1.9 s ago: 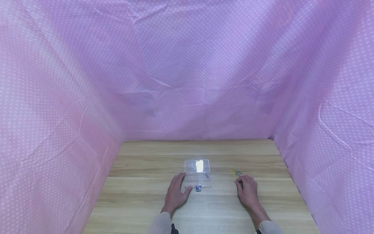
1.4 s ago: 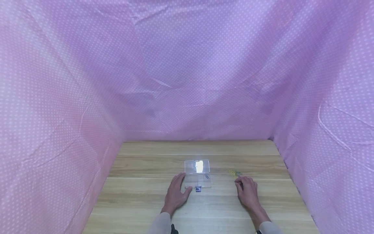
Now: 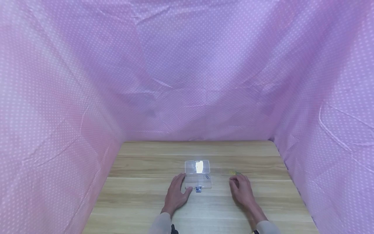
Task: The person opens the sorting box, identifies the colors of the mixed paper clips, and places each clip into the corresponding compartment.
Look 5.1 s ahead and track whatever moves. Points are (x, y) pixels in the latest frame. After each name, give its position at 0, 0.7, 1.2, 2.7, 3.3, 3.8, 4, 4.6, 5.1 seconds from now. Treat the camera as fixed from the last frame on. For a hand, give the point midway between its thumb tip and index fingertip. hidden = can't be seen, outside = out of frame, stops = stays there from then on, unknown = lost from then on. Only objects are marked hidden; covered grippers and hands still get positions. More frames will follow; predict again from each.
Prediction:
blue paper clip: (230, 179) (220, 174) (214, 173) (206, 175) stops
right hand: (230, 182) (220, 178) (213, 176) (205, 179) (205, 179) (205, 179) (205, 179) (212, 179) (221, 181)

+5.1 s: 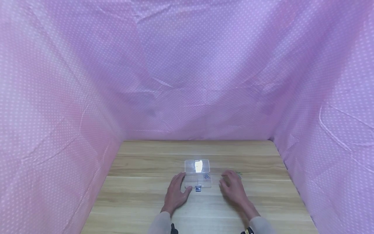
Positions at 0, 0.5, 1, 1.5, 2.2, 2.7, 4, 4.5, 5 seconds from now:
right hand: (221, 181) (230, 180) (238, 180) stops

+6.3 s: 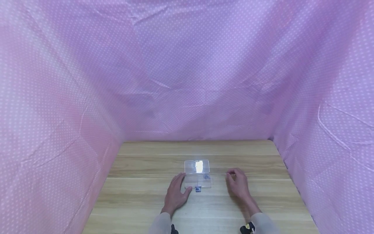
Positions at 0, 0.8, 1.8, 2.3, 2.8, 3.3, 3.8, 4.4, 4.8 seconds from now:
blue paper clip: (227, 172) (215, 172) (207, 174) (206, 175) (206, 175) hidden hidden (206, 177) (206, 177)
right hand: (227, 175) (214, 175) (206, 177) (206, 178) (206, 178) (205, 178) (205, 178) (213, 177) (219, 177)

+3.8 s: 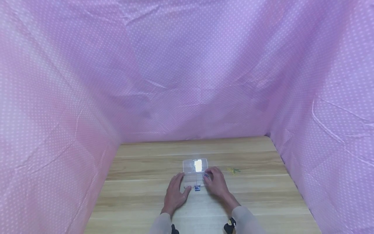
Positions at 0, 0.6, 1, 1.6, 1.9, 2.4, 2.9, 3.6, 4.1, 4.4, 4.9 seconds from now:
right hand: (204, 176) (211, 175) (217, 175) (227, 175) (232, 175) (236, 175) stops

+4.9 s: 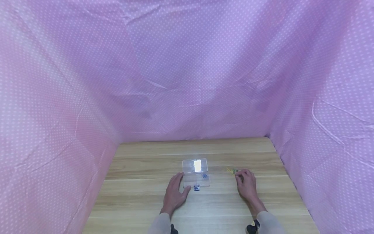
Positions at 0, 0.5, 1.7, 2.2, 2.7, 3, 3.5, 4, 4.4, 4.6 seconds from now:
red paper clip: (237, 174) (236, 175) (235, 176) (232, 176) (225, 175) (221, 175) (214, 176) (207, 177) (205, 178) (205, 179)
right hand: (236, 178) (236, 178) (235, 179) (233, 178) (225, 179) (221, 179) (214, 179) (206, 181) stops

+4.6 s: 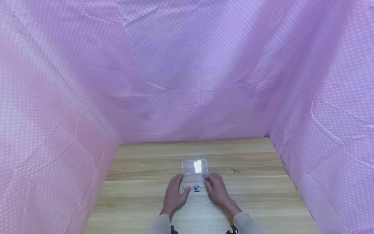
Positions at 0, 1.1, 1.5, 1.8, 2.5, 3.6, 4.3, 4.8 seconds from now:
right hand: (203, 183) (202, 182) (203, 182) (205, 181) (215, 179) (230, 177) stops

